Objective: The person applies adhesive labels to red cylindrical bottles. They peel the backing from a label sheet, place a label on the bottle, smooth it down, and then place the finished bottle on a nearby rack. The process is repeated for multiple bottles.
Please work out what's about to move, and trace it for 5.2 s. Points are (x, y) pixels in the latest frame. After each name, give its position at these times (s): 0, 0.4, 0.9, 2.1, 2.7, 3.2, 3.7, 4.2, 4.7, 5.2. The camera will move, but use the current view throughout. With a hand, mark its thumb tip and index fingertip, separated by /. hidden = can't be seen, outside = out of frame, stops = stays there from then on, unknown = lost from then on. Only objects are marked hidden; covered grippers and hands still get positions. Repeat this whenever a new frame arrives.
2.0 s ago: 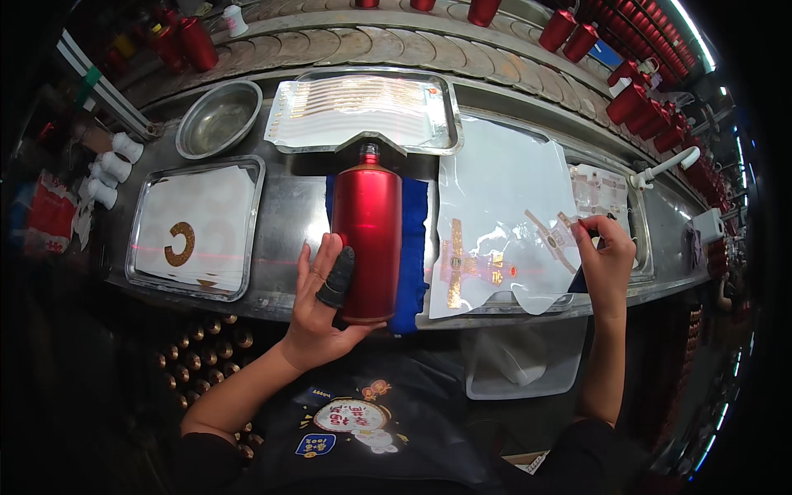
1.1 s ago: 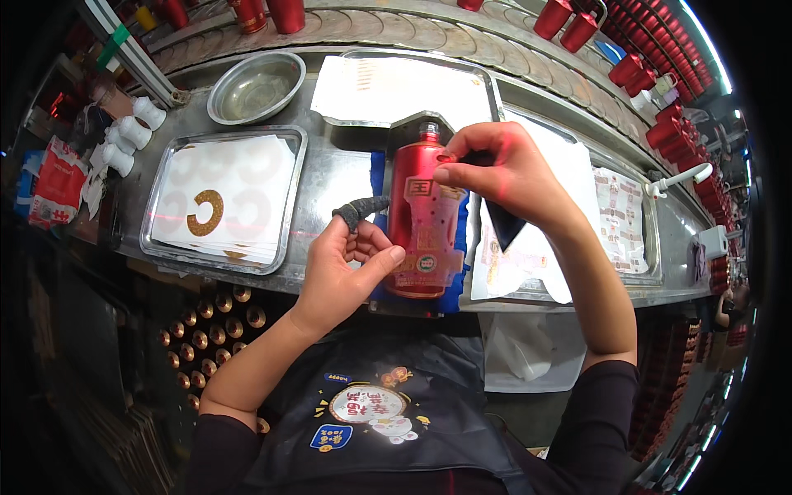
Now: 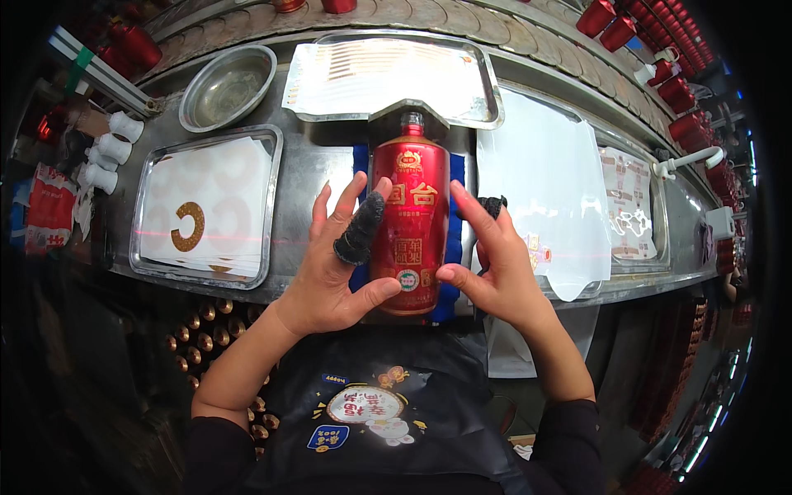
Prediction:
dark blue squeegee: (490, 213) (477, 211) (468, 217) (472, 215) (470, 214) (466, 216) (467, 211) (465, 214) (465, 213) (472, 210)
left hand: (401, 288)/(395, 198) (394, 281)/(389, 197) (393, 282)/(389, 199) (387, 282)/(367, 187) (390, 285)/(384, 199) (392, 289)/(390, 201) (399, 290)/(399, 202) (400, 292)/(403, 210) (398, 292)/(399, 205) (394, 288)/(392, 204)
right hand: (434, 281)/(452, 189) (424, 285)/(430, 203) (418, 293)/(428, 206) (432, 282)/(432, 199) (434, 287)/(432, 201) (426, 296)/(431, 203) (423, 291)/(424, 201) (424, 288)/(421, 204) (422, 293)/(427, 199) (432, 271)/(442, 189)

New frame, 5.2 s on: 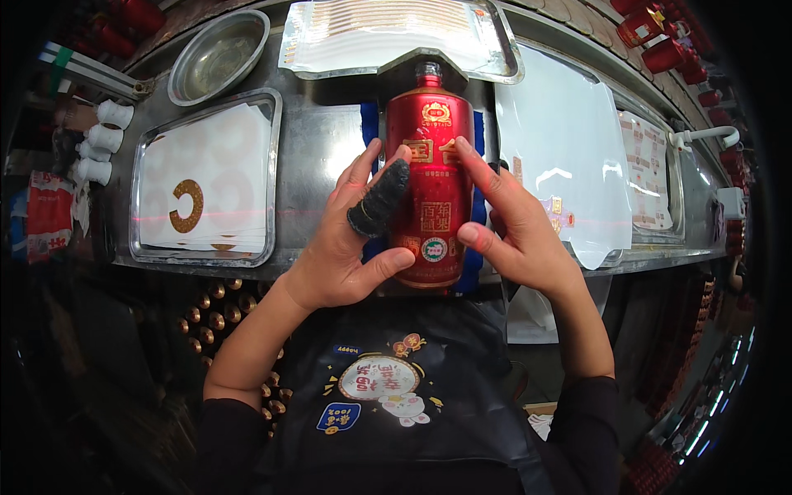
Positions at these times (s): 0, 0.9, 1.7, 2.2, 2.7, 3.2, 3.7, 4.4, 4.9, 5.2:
clear label with gold lettering: (434, 187) (432, 185) (434, 188) (432, 192) (441, 199) (444, 193) (442, 194) (430, 181) (433, 188) (409, 186)
dark blue squeegee: (497, 170) (495, 182) (488, 184) (526, 198) (460, 175) (482, 138) (490, 129) (448, 223) (448, 322) (495, 249)
left hand: (414, 258)/(409, 164) (412, 260)/(408, 165) (422, 263)/(419, 169) (421, 285)/(376, 165) (427, 280)/(382, 170) (427, 263)/(383, 166) (427, 184)/(416, 144) (372, 248)/(361, 185) (405, 288)/(400, 188) (428, 286)/(400, 188)
right hand: (456, 237)/(463, 146) (451, 264)/(458, 159) (450, 264)/(449, 172) (529, 196)/(535, 160) (430, 175)/(407, 142) (469, 137)/(480, 102) (480, 120)/(490, 91) (445, 259)/(443, 251) (445, 330)/(446, 331) (493, 241)/(509, 234)

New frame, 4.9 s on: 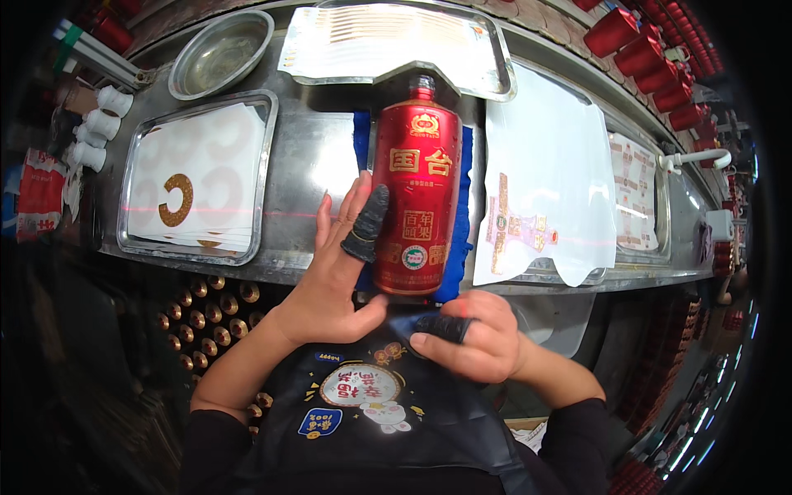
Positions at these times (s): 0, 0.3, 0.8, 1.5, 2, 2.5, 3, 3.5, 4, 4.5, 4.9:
red bottle with gold shoulder: (417, 196) (400, 192) (402, 193) (421, 190) (426, 187) (424, 189) (417, 191) (410, 190) (405, 191) (400, 193) (394, 188)
clear label with gold lettering: (418, 197) (391, 193) (380, 190) (453, 196) (458, 198) (452, 200) (447, 201) (436, 201) (423, 195) (395, 194) (386, 194)
dark blue squeegee: (427, 329) (477, 259) (457, 264) (462, 272) (415, 295) (445, 274) (448, 296) (422, 309) (422, 238) (461, 139) (419, 285)
left hand: (386, 294)/(385, 195) (409, 293)/(386, 195) (407, 292)/(382, 190) (420, 278)/(409, 204) (420, 275)/(391, 194) (419, 272)/(400, 195) (404, 283)/(372, 189) (407, 286)/(362, 190) (407, 289)/(386, 199) (394, 287)/(363, 184) (393, 315)/(382, 241)
right hand: (424, 338)/(424, 338) (475, 252)/(491, 246) (456, 259)/(479, 247) (439, 261)/(459, 256) (403, 303)/(393, 294) (443, 284)/(434, 264) (440, 295)/(455, 289) (425, 307)/(421, 298) (412, 233)/(417, 211) (448, 148)/(457, 128) (413, 285)/(432, 269)

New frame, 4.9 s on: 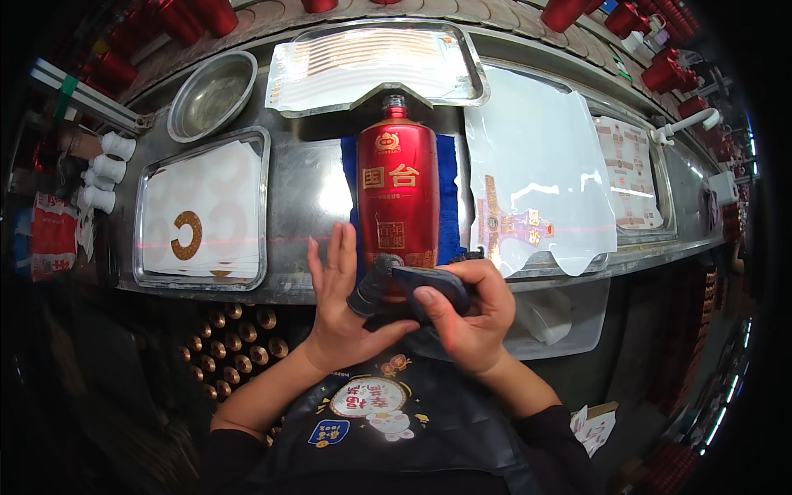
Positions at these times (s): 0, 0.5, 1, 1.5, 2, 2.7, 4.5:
red bottle with gold shoulder: (397, 202) (397, 201) (389, 204) (394, 202) (203, 395) (294, 357) (282, 361)
clear label with gold lettering: (390, 208) (393, 204) (377, 204) (395, 200) (226, 404) hidden hidden
dark blue squeegee: (431, 290) (475, 162) (479, 180) (379, 229) (278, 282) hidden (301, 306)
left hand: (410, 323)/(391, 252) (392, 280)/(381, 213) (272, 129)/(298, 124) (387, 82)/(375, 98) (180, 403)/(163, 395) (295, 357)/(293, 361) (304, 328)/(296, 329)
right hand: (424, 290)/(441, 273) (436, 169)/(455, 161) (476, 175)/(488, 155) (401, 278)/(437, 203) (318, 327)/(245, 291) (306, 314)/(259, 272) (314, 330)/(285, 280)

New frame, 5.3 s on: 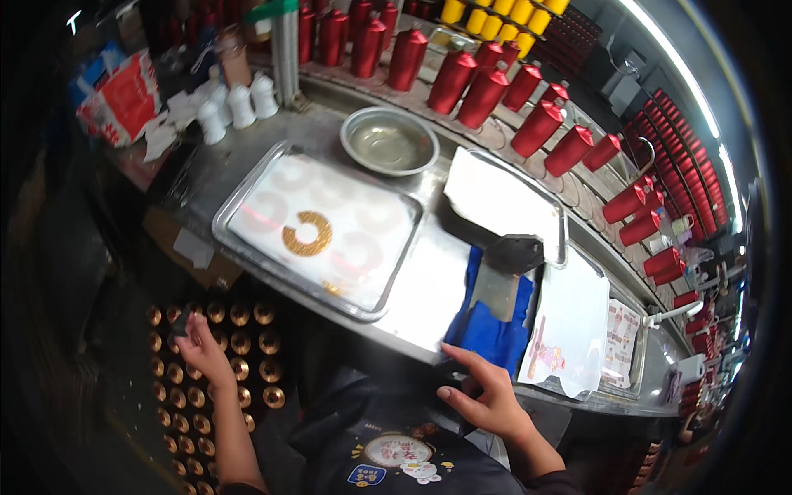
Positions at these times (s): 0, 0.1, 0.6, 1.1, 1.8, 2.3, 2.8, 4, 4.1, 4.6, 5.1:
dark blue squeegee: (458, 371) (480, 364) (544, 345) (535, 343) (534, 351) (490, 328) (536, 346) (543, 337) (543, 338) (405, 367) (532, 393)
plain red bottle: hidden hidden (488, 98) (511, 115) (501, 266) (471, 305) (528, 299) (518, 303) stops
gold C-shaped label: (307, 234) (307, 234) (307, 234) (307, 234) (307, 234) (307, 234) (307, 234) (284, 194) (284, 193) (358, 249) (527, 358)
left hand: (202, 316)/(197, 314) (248, 257)/(240, 247) (510, 67)/(482, 57) (523, 80)/(511, 80) (437, 177)/(471, 198) (484, 260)/(453, 226) (513, 334)/(523, 260) (271, 185)/(259, 180) (271, 182)/(258, 178) (340, 218)/(322, 212) (475, 356)/(475, 308)
right hand: (447, 394)/(451, 348) (468, 387)/(476, 341) (534, 353)/(547, 329) (531, 350)/(541, 330) (562, 305)/(517, 255) (465, 371)/(469, 341) (523, 370)/(537, 324) (537, 354)/(546, 315) (537, 356)/(546, 316) (406, 371)/(386, 348) (529, 363)/(541, 350)

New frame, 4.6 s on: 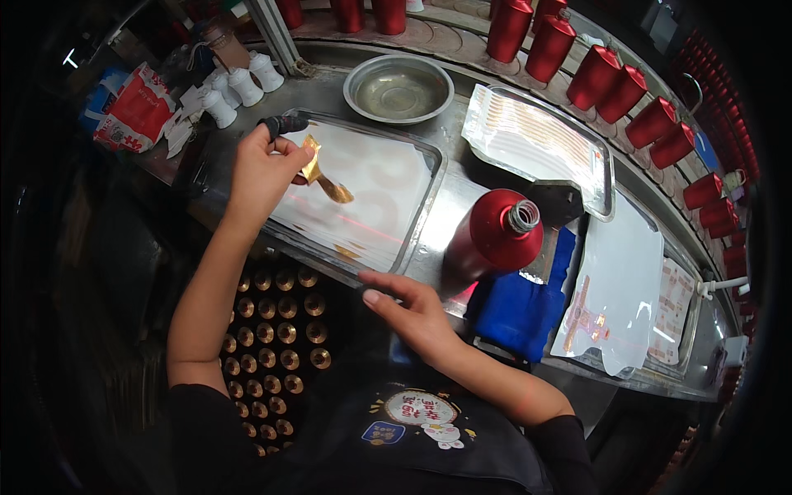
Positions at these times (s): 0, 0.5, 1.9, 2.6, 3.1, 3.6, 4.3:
dark blue squeegee: (369, 295) (481, 358) (552, 223) (542, 215) stops
plain red bottle: (491, 239) (491, 239) (491, 231) (481, 224) (479, 225) stops
gold C-shaped label: (321, 173) (452, 300) (506, 242) (495, 238) stops
left hand: (310, 148)/(296, 145) (405, 287)/(398, 228) (472, 243)/(472, 198) (467, 238)/(464, 188) (463, 243)/(461, 192) unknown
right hand: (362, 297)/(356, 273) (488, 317)/(503, 303) (512, 258)/(555, 196) (500, 250)/(537, 189) (500, 253)/(535, 189) (493, 256)/(536, 192) (489, 261)/(532, 189)

